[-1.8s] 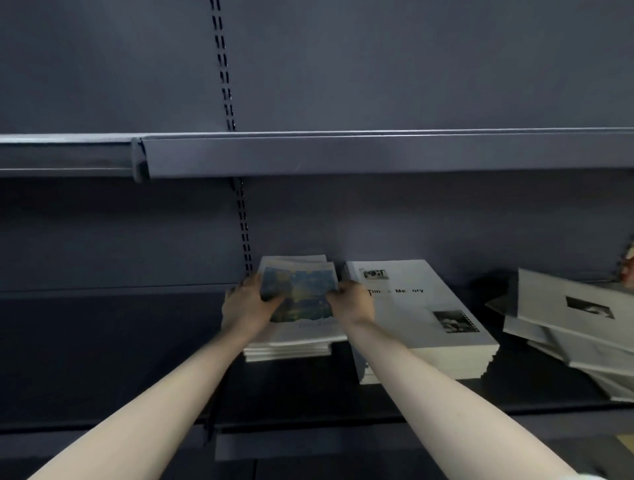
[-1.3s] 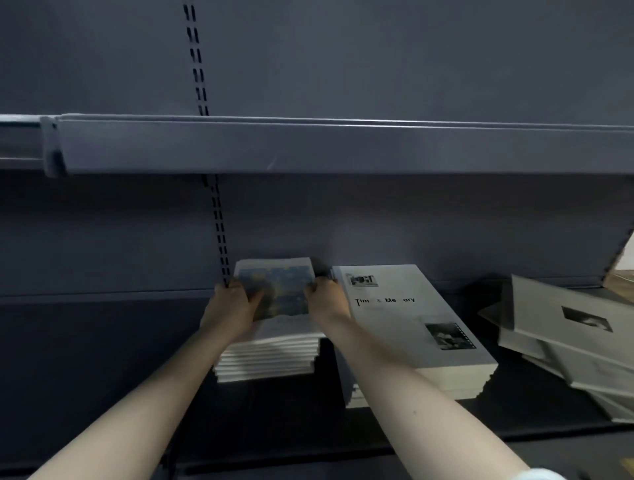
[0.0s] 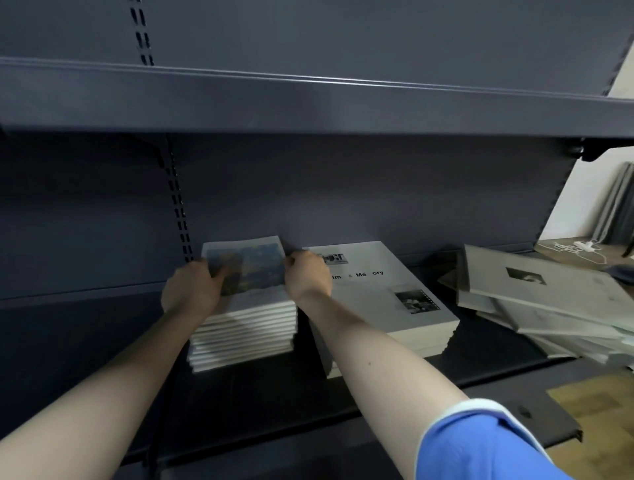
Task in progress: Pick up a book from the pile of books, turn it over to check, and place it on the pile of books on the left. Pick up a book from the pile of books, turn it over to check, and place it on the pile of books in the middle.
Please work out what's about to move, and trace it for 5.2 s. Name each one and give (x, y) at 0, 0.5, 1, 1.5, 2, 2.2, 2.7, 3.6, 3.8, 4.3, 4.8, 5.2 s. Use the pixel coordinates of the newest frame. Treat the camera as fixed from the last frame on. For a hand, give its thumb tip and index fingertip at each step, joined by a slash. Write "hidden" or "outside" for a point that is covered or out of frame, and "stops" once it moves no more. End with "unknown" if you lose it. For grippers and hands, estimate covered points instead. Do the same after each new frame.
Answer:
large white Time Memory book with dark film photos: (540, 284) (540, 284) (540, 284) (502, 287) (500, 291) (500, 291) (499, 288) (441, 275) (425, 281) (409, 300) (434, 323) (449, 380)
left hand: (225, 263)/(206, 270) (268, 265)/(238, 248) (430, 253)/(391, 230) (513, 268)/(470, 249) (524, 284)/(469, 264) (514, 282)/(462, 260) (500, 273)/(470, 273) (419, 270)/(403, 265) (391, 274)/(381, 273) (372, 295)/(360, 302) (400, 328)/(390, 338) (384, 355)/(378, 375)
right hand: (292, 256)/(292, 263) (351, 258)/(357, 251) (490, 258)/(488, 247) (574, 270)/(570, 260) (588, 276)/(586, 279) (582, 277)/(597, 277) (579, 273)/(599, 265) (543, 267)/(521, 250) (522, 283)/(511, 261) (510, 303)/(495, 280) (569, 325)/(581, 305) outside

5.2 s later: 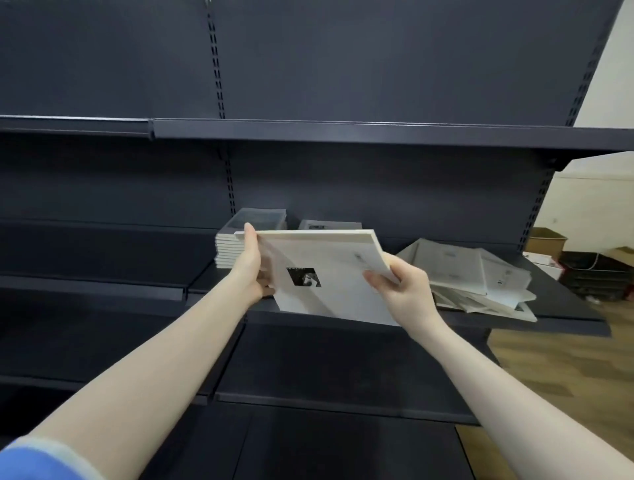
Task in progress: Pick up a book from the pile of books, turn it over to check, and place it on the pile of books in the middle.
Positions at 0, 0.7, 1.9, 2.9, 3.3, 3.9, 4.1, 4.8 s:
large white Time Memory book with dark film photos: (325, 276) (284, 306) (323, 287) (335, 256) (331, 254) (330, 252) (331, 251) (314, 246)
left hand: (254, 223)/(273, 252) (254, 292)/(257, 282) (286, 256)/(289, 250) (321, 245)/(314, 226) (314, 242)/(309, 229) (318, 231)/(307, 231) (314, 234)/(306, 233) (399, 235)/(383, 225)
right hand: (367, 271)/(359, 256) (316, 340)/(304, 314) (353, 276)/(354, 263) (369, 238)/(361, 232) (357, 240)/(355, 240) (356, 237)/(356, 242) (354, 235)/(355, 241) (452, 251)/(462, 247)

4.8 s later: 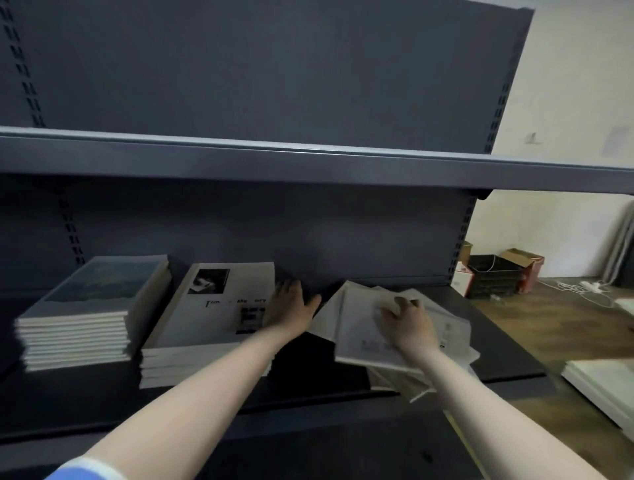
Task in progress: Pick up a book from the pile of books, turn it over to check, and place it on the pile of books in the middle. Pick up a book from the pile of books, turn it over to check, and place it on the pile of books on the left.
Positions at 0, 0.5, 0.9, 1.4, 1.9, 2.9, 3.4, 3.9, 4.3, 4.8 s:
small blue Fine Day book with clouds: (376, 327) (382, 328) (373, 325) (271, 286) (174, 290) (82, 308) (85, 304) (98, 313) (99, 300) (114, 300)
left hand: (318, 291)/(298, 275) (368, 325)/(343, 318) (347, 306)/(343, 304) (241, 279)/(242, 283) (144, 295)/(152, 299) (80, 293)/(79, 264) (58, 295)/(53, 257) (63, 298)/(61, 279) (77, 296)/(67, 289) (79, 292)/(80, 282)
right hand: (384, 308)/(395, 298) (406, 320)/(414, 337) (387, 313)/(394, 329) (305, 286)/(306, 283) (180, 321)/(189, 304) (116, 358)/(105, 312) (82, 333)/(126, 276) (116, 304)/(115, 289) (117, 290)/(118, 284) (127, 293)/(137, 301)

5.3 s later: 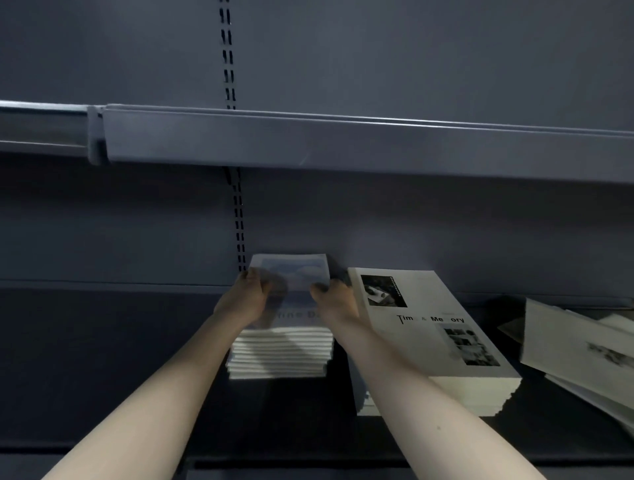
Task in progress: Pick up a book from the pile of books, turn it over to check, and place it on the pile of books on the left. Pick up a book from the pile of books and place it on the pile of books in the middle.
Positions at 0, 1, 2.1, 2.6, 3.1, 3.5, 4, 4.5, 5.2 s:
small blue Fine Day book with clouds: (288, 291) (288, 283) (277, 282) stops
large white Time Memory book with photo collage: (592, 352) (592, 352) (592, 352) (592, 352) (600, 375) (608, 375) (611, 360) (553, 329) (550, 305)
left hand: (266, 277)/(255, 269) (273, 277)/(256, 276) (442, 290)/(400, 265) (548, 313)/(497, 280) (578, 349)/(511, 329) (553, 344)/(522, 339) (553, 307)/(548, 308) (485, 299)/(468, 295) (432, 297)/(419, 304)
right hand: (316, 284)/(323, 292) (341, 281)/(344, 288) (537, 310)/(535, 301) (629, 330)/(631, 311) outside outside outside outside (629, 309)/(633, 297)

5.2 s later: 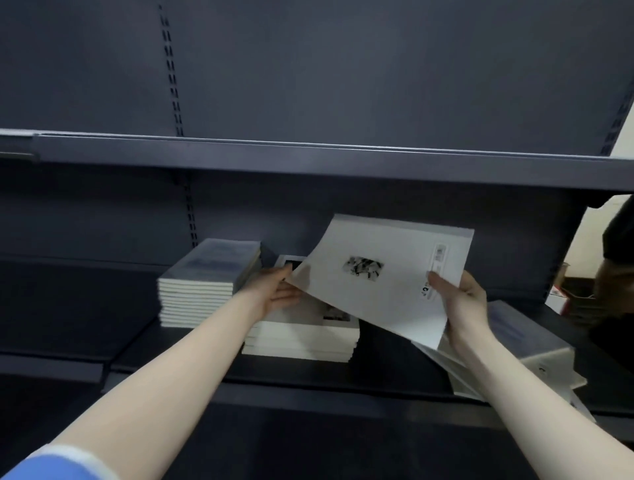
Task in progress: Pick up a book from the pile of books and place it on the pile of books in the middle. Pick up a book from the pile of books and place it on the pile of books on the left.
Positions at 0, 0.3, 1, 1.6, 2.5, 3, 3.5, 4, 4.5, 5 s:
large white Time Memory book with photo collage: (384, 274) (387, 265) (317, 287) (320, 301) (310, 290) stops
small book with blue picture and translucent cover: (520, 332) (520, 332) (520, 332) (520, 332) (520, 332) (520, 332) (520, 332) (520, 332) (508, 333) (488, 332)
left hand: (296, 265)/(296, 273) (283, 236)/(292, 261) (297, 268)/(300, 269) (291, 284)/(287, 278) (290, 280)/(281, 268) (291, 281)/(283, 272) (310, 269)/(293, 252) (400, 287)/(376, 262) (464, 332)/(432, 316) (464, 333)/(427, 325)
right hand: (429, 275)/(430, 265) (416, 258)/(412, 248) (336, 318)/(331, 292) (356, 308)/(368, 302) (354, 297)/(351, 291) (351, 292)/(349, 284) (384, 287)/(387, 280) (465, 317)/(480, 304) (493, 336)/(565, 337) (483, 334)/(519, 343)

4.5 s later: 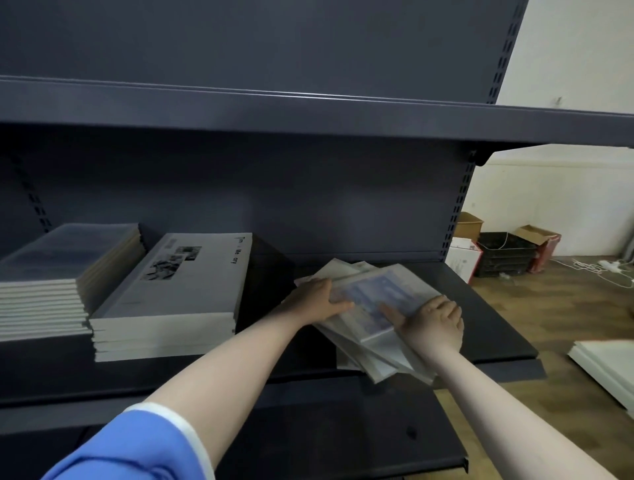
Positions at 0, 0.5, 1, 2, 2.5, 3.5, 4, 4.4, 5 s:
small book with blue picture and translucent cover: (384, 301) (369, 302) (352, 295) (182, 262) (76, 260) (69, 253) (67, 248) (64, 248) (53, 247)
left hand: (354, 302)/(329, 289) (352, 304)/(321, 299) (331, 292)/(319, 286) (157, 272)/(138, 264) (46, 272)/(23, 272) (27, 249)/(19, 267) (29, 244)/(19, 257) (28, 246)/(17, 260) (69, 242)/(50, 228)
right hand: (380, 303)/(447, 295) (369, 303)/(413, 305) (361, 296)/(388, 312) (195, 258)/(217, 239) (95, 257)/(125, 245) (90, 242)/(126, 245) (95, 237)/(128, 237) (100, 232)/(128, 238) (168, 248)/(188, 251)

